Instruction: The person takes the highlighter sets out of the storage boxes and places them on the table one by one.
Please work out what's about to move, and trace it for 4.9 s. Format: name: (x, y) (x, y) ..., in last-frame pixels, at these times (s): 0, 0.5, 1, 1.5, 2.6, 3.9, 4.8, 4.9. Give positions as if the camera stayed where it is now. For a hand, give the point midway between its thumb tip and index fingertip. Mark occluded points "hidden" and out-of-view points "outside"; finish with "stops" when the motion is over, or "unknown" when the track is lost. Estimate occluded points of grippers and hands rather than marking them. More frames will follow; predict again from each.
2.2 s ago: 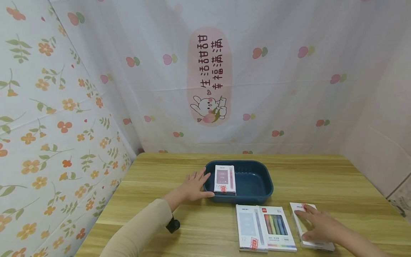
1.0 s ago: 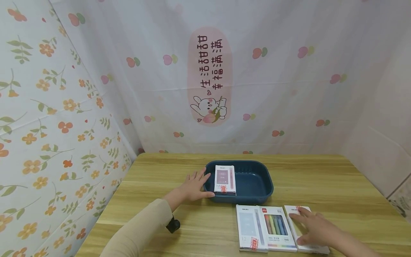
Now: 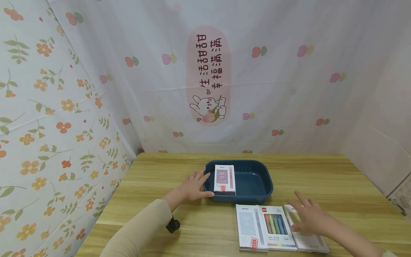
right hand: (291, 217) (281, 201) (266, 187) (261, 181) (255, 180) (261, 176) (264, 181) (264, 181)

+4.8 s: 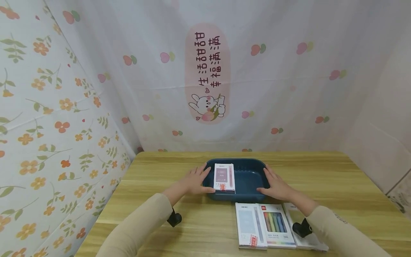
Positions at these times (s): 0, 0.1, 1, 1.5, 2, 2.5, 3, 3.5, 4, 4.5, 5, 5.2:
purple highlighter box: (224, 177) (224, 177) (224, 177) (224, 177) (225, 177) (225, 176) (224, 174) (216, 168) (204, 166) (186, 175) (183, 191) (184, 195)
left hand: (215, 179) (216, 178) (236, 173) (239, 176) (238, 175) (238, 174) (238, 172) (229, 163) (217, 161) (199, 170) (197, 186) (197, 190)

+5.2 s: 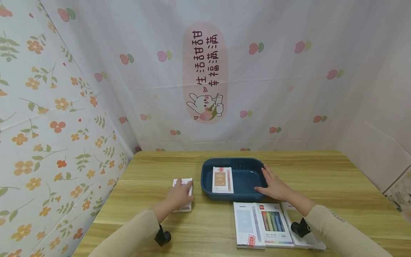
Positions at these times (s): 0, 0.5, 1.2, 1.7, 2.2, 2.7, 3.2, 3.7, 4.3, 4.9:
purple highlighter box: (182, 195) (182, 197) (186, 205) (194, 216) (201, 220) (212, 222) (219, 224) stops
left hand: (195, 190) (197, 195) (198, 207) (206, 218) (214, 224) (225, 228) (233, 231) (236, 231) (236, 230) (240, 219)

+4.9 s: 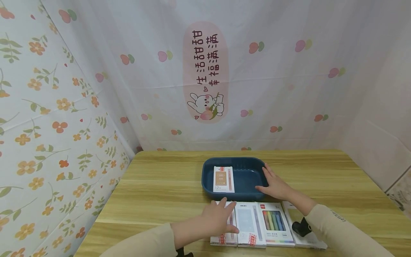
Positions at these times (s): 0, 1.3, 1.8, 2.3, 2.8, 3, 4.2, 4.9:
left hand: (240, 218) (238, 175) (237, 179) stops

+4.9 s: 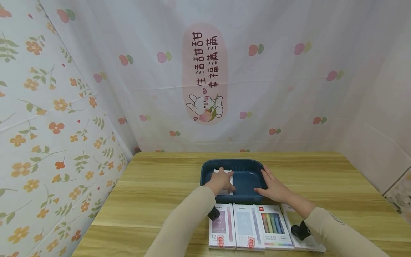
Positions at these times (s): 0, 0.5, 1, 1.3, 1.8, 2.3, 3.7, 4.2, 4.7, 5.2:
orange highlighter box: (223, 182) (223, 182) (221, 181) (221, 181) (221, 178) (217, 177) (189, 187) (180, 200) (180, 211) (181, 212)
left hand: (237, 182) (237, 182) (236, 180) (235, 179) (236, 175) (233, 170) (202, 181) (194, 193) (193, 205) (196, 208)

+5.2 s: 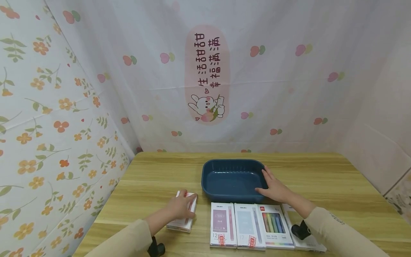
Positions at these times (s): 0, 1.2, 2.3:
orange highlighter box: (183, 211) (188, 217) (196, 222)
left hand: (198, 207) (202, 217) (212, 222)

